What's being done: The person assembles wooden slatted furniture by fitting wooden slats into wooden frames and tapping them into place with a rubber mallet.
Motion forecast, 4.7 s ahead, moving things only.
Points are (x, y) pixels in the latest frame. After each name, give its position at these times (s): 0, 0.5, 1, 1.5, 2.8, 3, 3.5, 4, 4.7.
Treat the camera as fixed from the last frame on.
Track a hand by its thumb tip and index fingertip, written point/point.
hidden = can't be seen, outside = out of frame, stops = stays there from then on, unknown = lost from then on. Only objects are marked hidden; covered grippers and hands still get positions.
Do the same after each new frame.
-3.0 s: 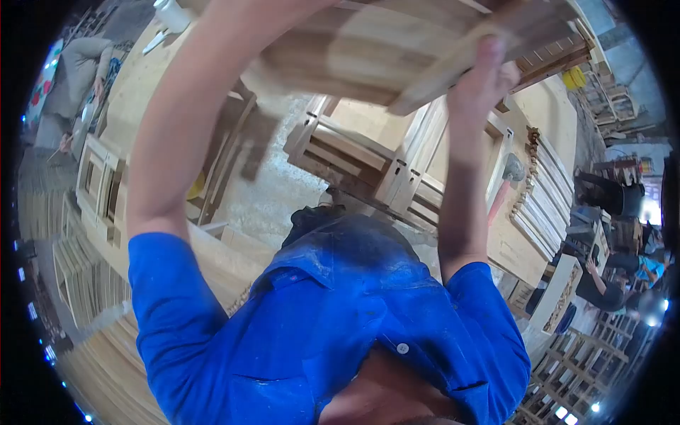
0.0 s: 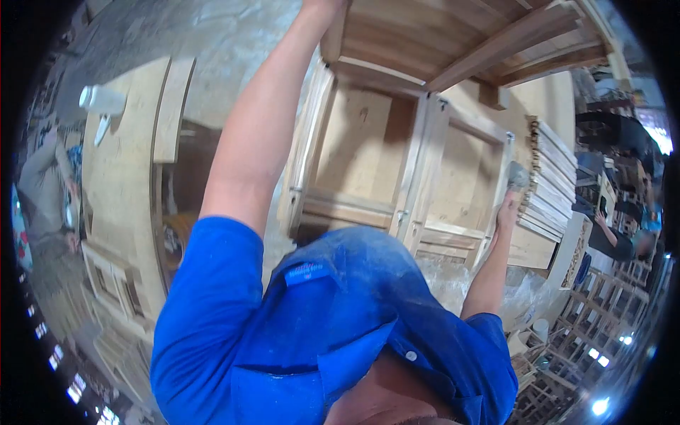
rubber mallet with red handle: (516, 178) hidden hidden (542, 111) (460, 187) stops
slatted wooden backrest panel: (430, 37) outside (403, 27) (408, 41) (404, 58) stops
curved wooden rail: hidden hidden hidden hidden (555, 250) (552, 255) (525, 276) (538, 226) (217, 154)
curved wooden rail: hidden hidden hidden hidden (550, 250) (549, 254) (520, 288) (544, 288) (520, 149)
left hand: outside outside outside outside (511, 271)/(522, 255) (525, 267)/(522, 255) (500, 282)/(496, 277) (417, 198)/(428, 189) (207, 151)/(212, 139)

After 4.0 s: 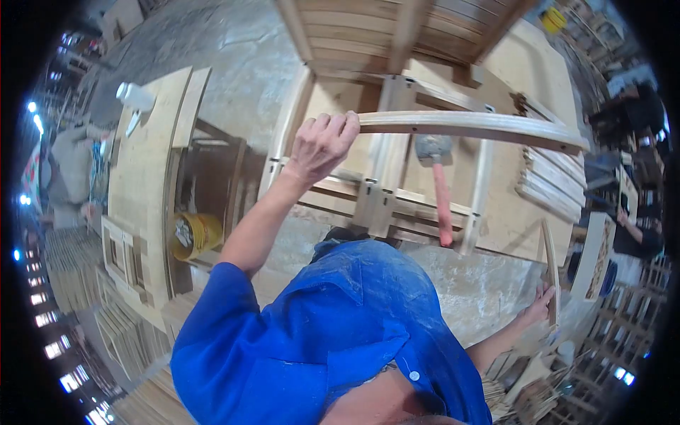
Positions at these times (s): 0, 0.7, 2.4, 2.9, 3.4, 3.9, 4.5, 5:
slatted wooden seat panel: hidden hidden hidden hidden hidden outside outside (141, 401)
curved wooden rail: (467, 125) (209, 114) hidden (290, 31) stops
curved wooden rail: (551, 271) (450, 71) (413, 26) stops
left hand: (348, 133)/(351, 119) (201, 116)/(207, 110) unknown
right hand: (554, 287)/(553, 287) (457, 61)/(467, 65) unknown

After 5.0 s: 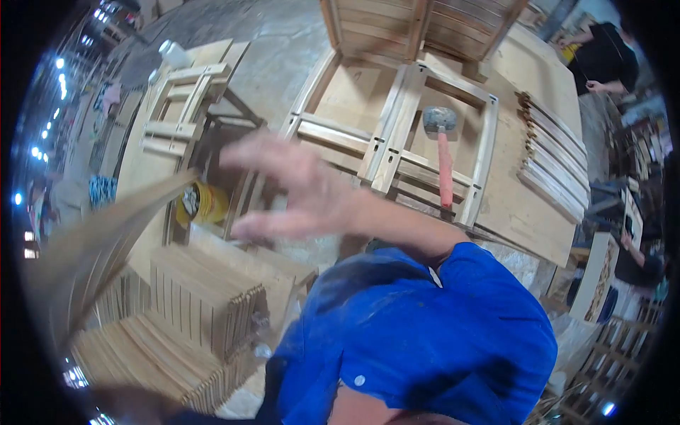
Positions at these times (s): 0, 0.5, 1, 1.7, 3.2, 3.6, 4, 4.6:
rubber mallet with red handle: (441, 133) hidden hidden hidden (460, 153) (451, 133) stops
slatted wooden seat panel: (90, 250) (340, 68) (354, 73) (336, 62) (337, 64) (339, 51) (346, 63) (346, 63)
curved wooden rail: hidden hidden hidden hidden (553, 191) (553, 191) (556, 197) (515, 227)
curved wooden rail: hidden hidden hidden hidden (550, 197) (550, 197) (556, 204) (520, 260)
right hand: (240, 234)/(231, 163) (377, 74)/(377, 76) (406, 87)/(409, 85) (436, 140)/(452, 142) (432, 178)/(447, 174) (476, 141)/(489, 151) (533, 173)/(532, 191) (486, 292)/(495, 286)

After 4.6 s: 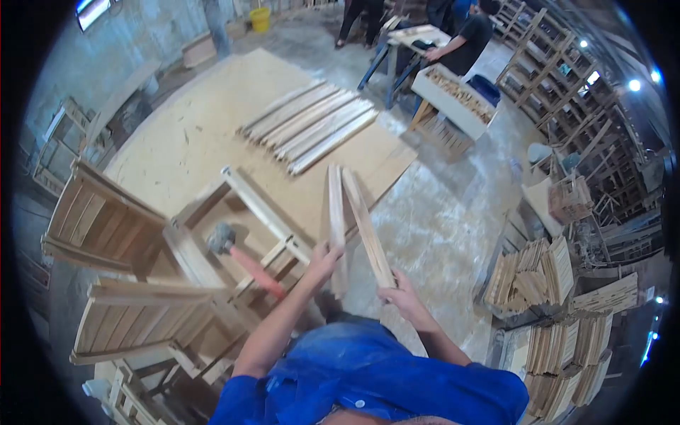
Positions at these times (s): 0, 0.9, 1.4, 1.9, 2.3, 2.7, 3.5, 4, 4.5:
rubber mallet with red handle: (231, 248) (231, 248) (231, 248) (231, 248) (231, 248) (231, 248) (231, 248) (230, 236) (299, 198)
curved wooden rail: (337, 223) (129, 410) (124, 360) (117, 354) (106, 387) (113, 370) (120, 373) stops
curved wooden rail: (369, 234) (330, 192) (207, 299) (154, 279) (121, 363) (149, 324) (156, 295) stops
left hand: (341, 247)/(340, 246) (155, 375)/(151, 377) (155, 355)/(150, 358) (154, 354)/(149, 349) unknown
right hand: (380, 288)/(383, 270) (313, 195)/(323, 193) (198, 308)/(194, 294) (169, 310)/(176, 307) (80, 347)/(81, 300) (80, 313)/(103, 297) (111, 305)/(119, 277) (268, 271)/(267, 261) (344, 239)/(343, 224)

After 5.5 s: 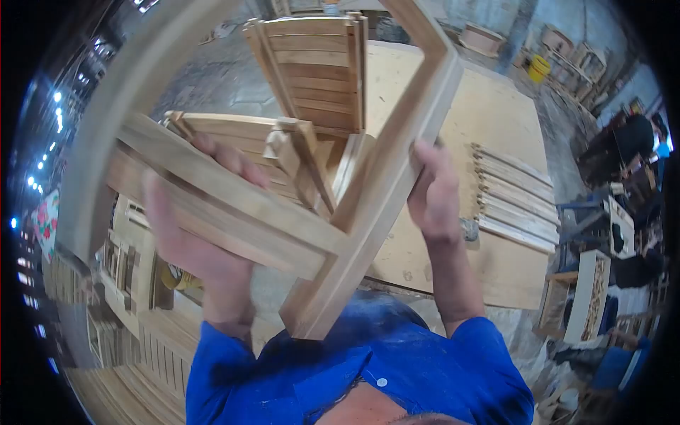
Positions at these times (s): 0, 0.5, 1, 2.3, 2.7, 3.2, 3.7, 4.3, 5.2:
rubber mallet with red handle: (469, 231) (469, 231) (469, 231) (460, 240) (455, 26) outside outside outside outside
wooden chair side frame: (276, 138) (216, 92) (244, 94) (271, 95) (253, 108) (254, 111) (254, 96) (286, 80) (316, 96)
left hand: (153, 185)/(198, 134) (158, 102)/(199, 127) (280, 3)/outside (321, 4)/outside (329, 11)/outside (327, 14)/(323, 2) outside (257, 23)/(259, 28) (258, 31)/(262, 31)
right hand: (426, 140)/(406, 121) (319, 28)/(317, 35) (352, 39)/(367, 34) (451, 247)/(455, 249) outside outside (387, 18)/(384, 6) (363, 11)/outside outside

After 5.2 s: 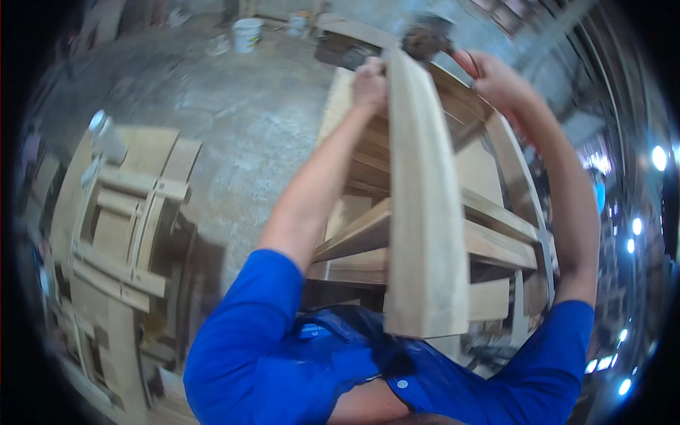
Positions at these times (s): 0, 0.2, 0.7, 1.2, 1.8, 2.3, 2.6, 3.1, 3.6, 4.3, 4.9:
rubber mallet with red handle: (436, 42) (564, 76) (602, 118) (540, 112) (500, 251) (495, 223) (488, 215) (514, 227) (575, 226) (609, 270) hidden
slatted wooden backrest panel: (452, 112) (452, 112) (457, 116) (409, 106) hidden hidden hidden (497, 166) (495, 145) (490, 111) (404, 111)
slatted wooden seat panel: hidden hidden (476, 229) (445, 192) (473, 191) (480, 205) (484, 202) (496, 214) (491, 212) (475, 195) (456, 185)
curved wooden rail: (356, 228) (365, 218) (386, 192) (405, 169) (445, 162) (449, 166) (448, 204) (473, 212) (465, 204) (432, 186) (396, 172)
curved wooden rail: hidden hidden hidden (475, 206) (503, 213) (505, 211) (494, 231) (505, 221) (504, 219) (504, 209) (471, 204)
wooden chair side frame: (457, 191) (461, 199) (481, 167) (491, 124) (515, 144) (501, 153) (497, 145) (509, 141) (492, 137) (490, 138) (482, 128)
wooden chair side frame: (436, 249) (436, 249) (414, 221) (385, 187) (448, 229) (479, 238) (483, 249) (494, 251) (492, 239) (457, 242) (395, 208)
left hand: (384, 69)/(382, 68) (359, 141)/(333, 93) (410, 191)/(397, 163) (445, 156)/(430, 123) (462, 222)/(460, 187) (534, 158)/(517, 149) (520, 158)/(516, 139) (511, 188)/(531, 158) (499, 174)/(523, 141) (474, 175)/(444, 140) (453, 146)/(433, 127)
right hand: (471, 70)/(466, 55) (543, 91)/(543, 82) (595, 138)/(595, 108) (539, 170)/(538, 139) (475, 268)/(479, 266) (482, 244)/(489, 239) (489, 239)/(491, 238) (504, 254)/(502, 253) (581, 201)/(582, 199) (613, 239)/(617, 228) (569, 141)/(572, 115)

